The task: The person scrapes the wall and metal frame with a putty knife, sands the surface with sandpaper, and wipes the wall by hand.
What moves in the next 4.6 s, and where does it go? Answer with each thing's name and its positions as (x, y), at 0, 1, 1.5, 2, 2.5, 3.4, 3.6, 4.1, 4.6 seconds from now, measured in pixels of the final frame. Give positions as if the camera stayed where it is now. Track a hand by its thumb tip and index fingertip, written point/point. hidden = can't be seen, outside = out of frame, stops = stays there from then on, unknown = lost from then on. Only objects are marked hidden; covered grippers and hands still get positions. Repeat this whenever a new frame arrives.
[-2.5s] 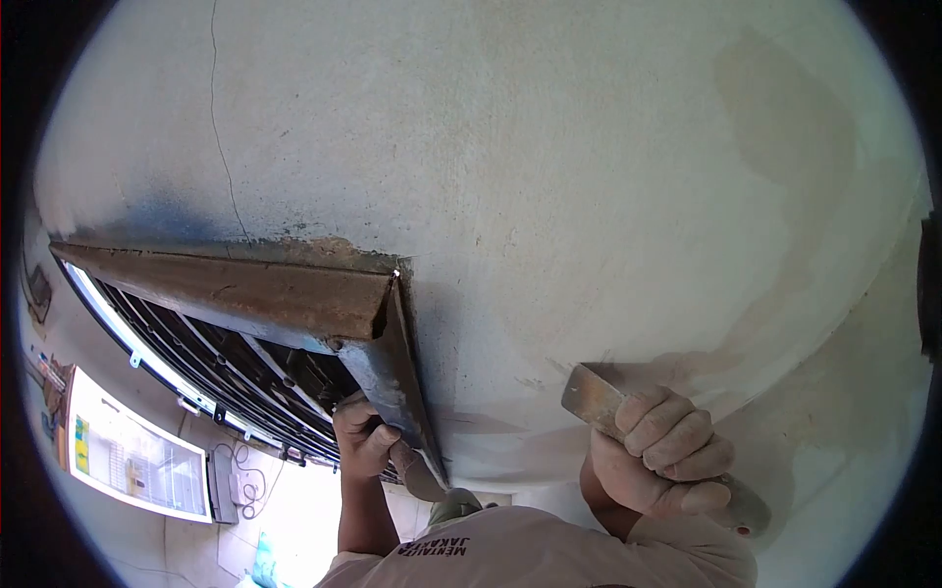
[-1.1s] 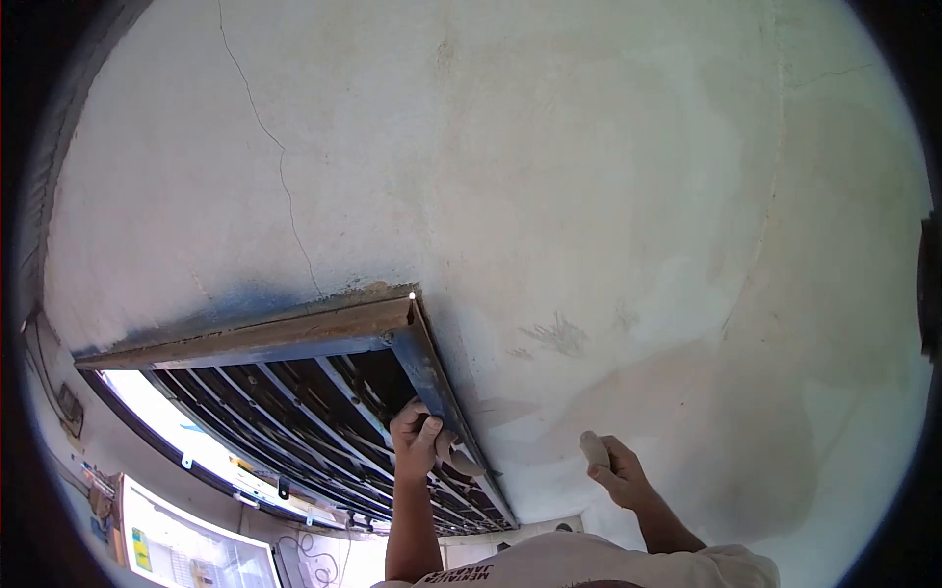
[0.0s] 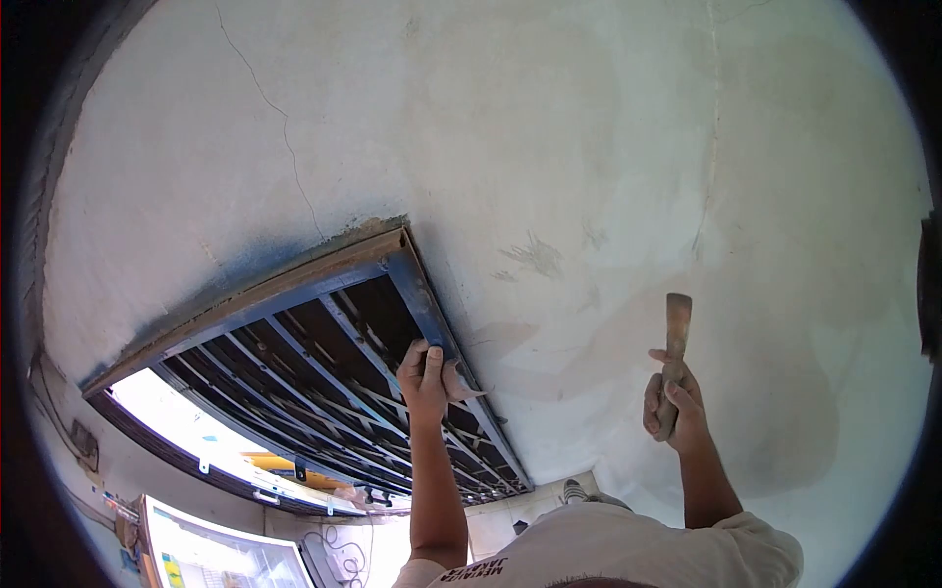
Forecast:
putty knife: (674, 360) (585, 368) (579, 352) (570, 342) (569, 341) (571, 372) (566, 346) (579, 372) (525, 465)
piece of sandpaper: (456, 385) (409, 395) (406, 397) (406, 398) (404, 399) (406, 400) (407, 401) stops
left hand: (437, 350)/(441, 348) (370, 355)/(387, 354) (369, 354)/(388, 359) stops
right hand: (667, 385)/(655, 354) (569, 352)/(569, 350) (567, 329)/(567, 330) (556, 324)/(557, 324) (552, 324)/(552, 323) (550, 349)/(554, 352) (549, 322)/(552, 323) (557, 346)/(560, 351) (499, 457)/(499, 458)

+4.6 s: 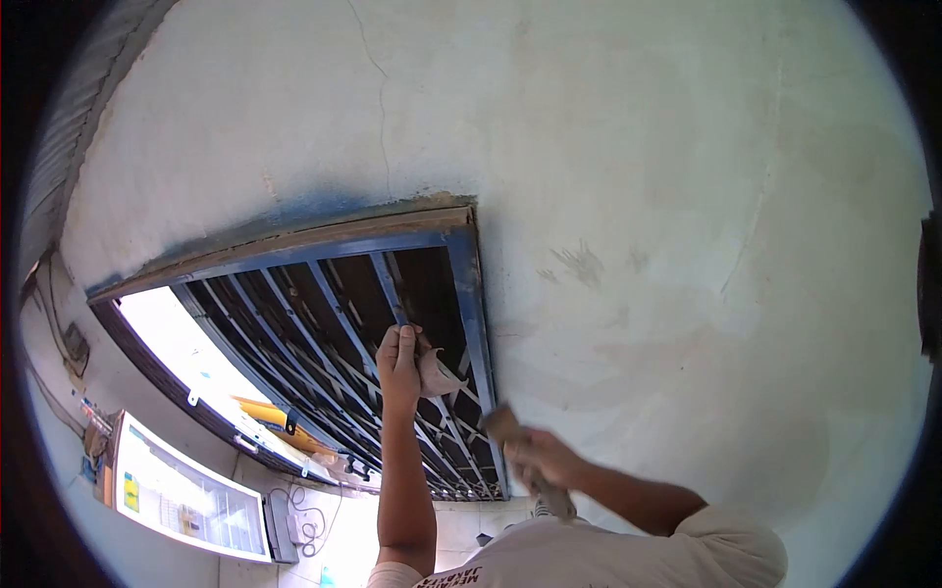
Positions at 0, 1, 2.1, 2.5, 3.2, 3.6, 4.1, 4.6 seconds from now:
putty knife: (527, 460) (560, 425) (610, 305) (621, 297) (626, 294) (618, 288) (613, 286) (612, 283)
right hand: (505, 446)/(503, 449) (605, 425)/(587, 411) (591, 342)/(613, 325) (637, 337)/(629, 316) (655, 332)/(629, 307) (652, 310)/(628, 304) (641, 307)/(623, 304) (644, 301)/(624, 300)

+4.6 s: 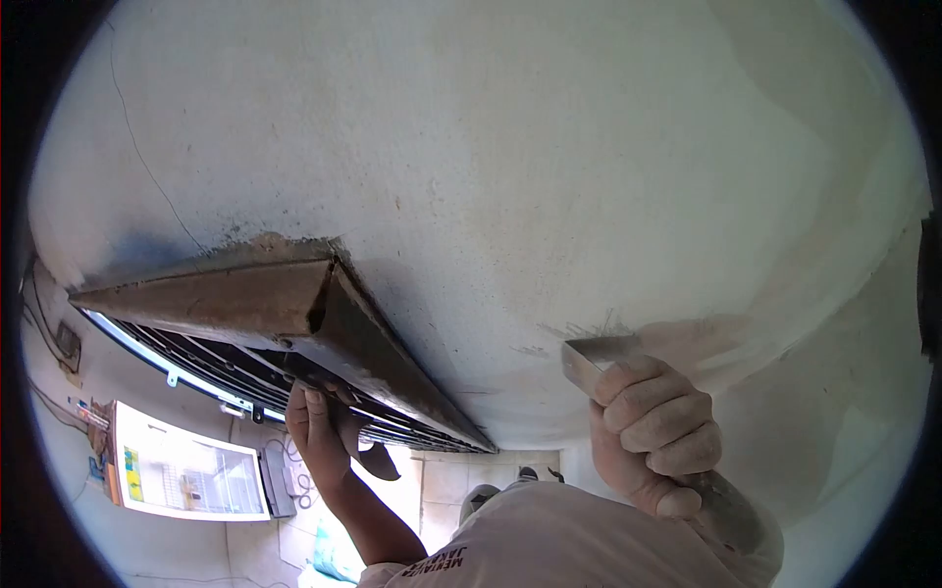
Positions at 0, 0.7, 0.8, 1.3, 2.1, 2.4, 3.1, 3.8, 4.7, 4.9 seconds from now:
putty knife: (648, 426) (664, 433) (669, 438) (670, 458) (497, 460) (537, 493) (551, 529) (550, 500) (549, 461) (548, 469)
piece of sandpaper: (367, 445) (364, 448) (364, 448) (365, 445) (361, 452) (362, 454) (358, 455) (339, 448) (344, 450) (346, 453)
left hand: (307, 387)/(332, 388) (307, 387)/(333, 387) (305, 386)/(330, 386) (310, 389)/(336, 389) (312, 397)/(335, 401) (312, 398)/(335, 403) (311, 397)/(335, 402) (287, 383)/(322, 382) stops
right hand: (693, 518)/(660, 460) (703, 513)/(667, 461) (708, 510)/(672, 460) (703, 532)/(667, 464) (486, 487)/(503, 487) (533, 512)/(545, 496) (556, 536)/(560, 511) (543, 508)/(532, 490) (543, 434)/(544, 436) (542, 445)/(542, 448)

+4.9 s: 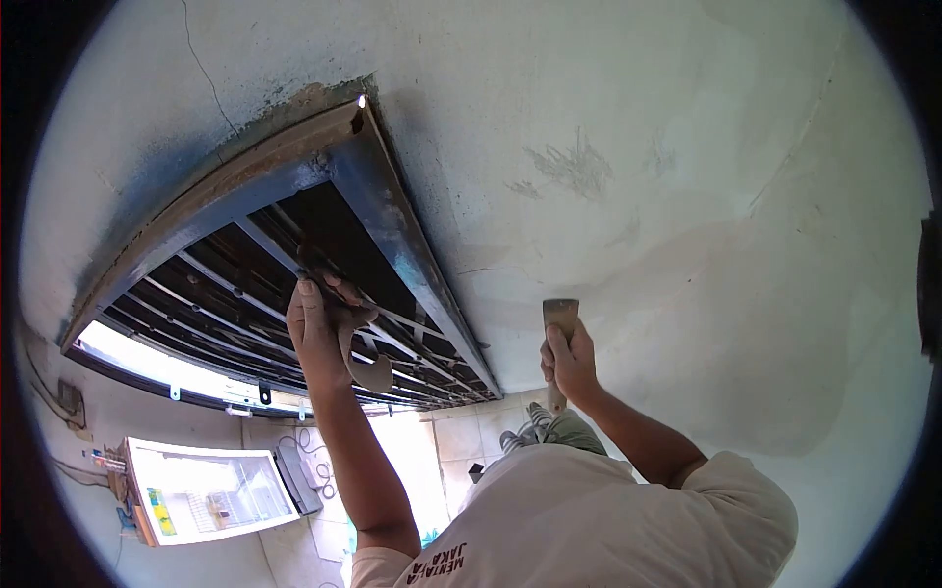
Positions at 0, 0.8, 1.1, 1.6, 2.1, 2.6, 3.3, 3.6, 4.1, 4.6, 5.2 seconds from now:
putty knife: (559, 353) (550, 375) (557, 356) (553, 368) (553, 341) (555, 340) (557, 342) (559, 401) (512, 411) (615, 347) (597, 320)
piece of sandpaper: (364, 351) (363, 352) (360, 353) (362, 354) (362, 355) (364, 354) (366, 350) (372, 351) (380, 346) (375, 347) (384, 350)
left hand: (299, 280)/(335, 277) (300, 281)/(335, 280) (302, 281)/(337, 280) (304, 282)/(335, 278) (307, 282)/(339, 281) (305, 282)/(335, 279) (306, 281)/(341, 280) (310, 282)/(343, 283) (315, 286)/(341, 282) (307, 285)/(338, 277) (318, 283)/(341, 273)
right hand: (548, 329)/(549, 333) (536, 346)/(538, 353) (548, 331)/(549, 336) (544, 340)/(547, 346) (541, 312)/(545, 320) (543, 309)/(546, 319) (544, 309)/(550, 320) (549, 389)/(553, 390) (546, 432)/(535, 411) (614, 397)/(616, 360) (563, 357)/(580, 329)

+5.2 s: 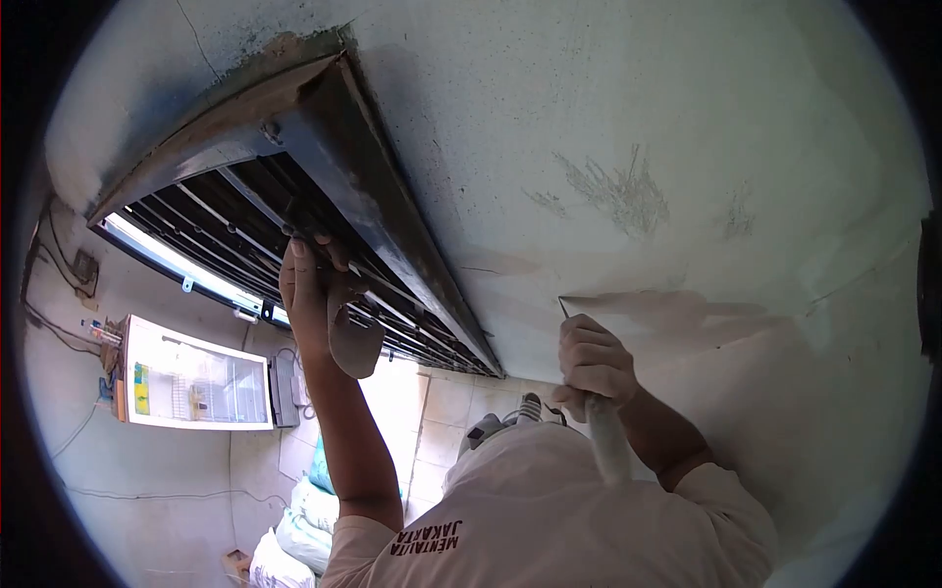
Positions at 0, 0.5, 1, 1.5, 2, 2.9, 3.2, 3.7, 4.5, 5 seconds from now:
putty knife: (592, 379) (612, 396) (597, 361) (601, 393) (597, 384) (605, 400) (595, 396) (601, 364) (598, 383) (601, 359)
right hand: (537, 406)/(569, 382) (578, 424)/(598, 397) (552, 387)/(583, 376) (562, 439)/(588, 400) (564, 433)/(585, 394) (569, 451)/(592, 411) (550, 437)/(580, 399) (571, 410)/(585, 372) (576, 432)/(587, 386) (557, 421)/(586, 375)

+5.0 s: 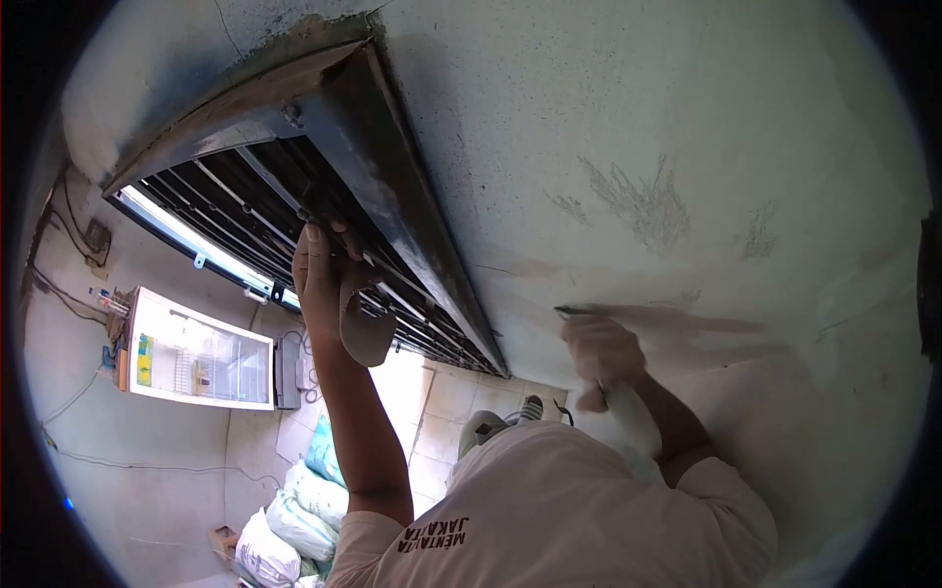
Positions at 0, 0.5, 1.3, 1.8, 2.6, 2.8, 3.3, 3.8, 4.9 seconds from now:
putty knife: (608, 369) (603, 413) (588, 391) (607, 414) (589, 391) (579, 386) (574, 389) (662, 468) (303, 273)
piece of sandpaper: (365, 318) (364, 318) (363, 320) (363, 320) (363, 319) (359, 318) (355, 315) (353, 321) (345, 334)
left hand: (324, 240)/(349, 220) (342, 261)/(340, 213) (316, 235)/(350, 220) (308, 230)/(348, 221) (309, 226)/(344, 223) (303, 227)/(340, 227) (304, 229)/(340, 232) (302, 239)/(337, 245) (288, 248)/(322, 254)
right hand: (559, 427)/(591, 384) (555, 444)/(584, 404) (539, 432)/(574, 390) (557, 445)/(593, 413) (542, 388)/(570, 378) (549, 405)/(545, 367) (549, 408)/(547, 390) (639, 567)/(699, 438) (268, 288)/(294, 213)

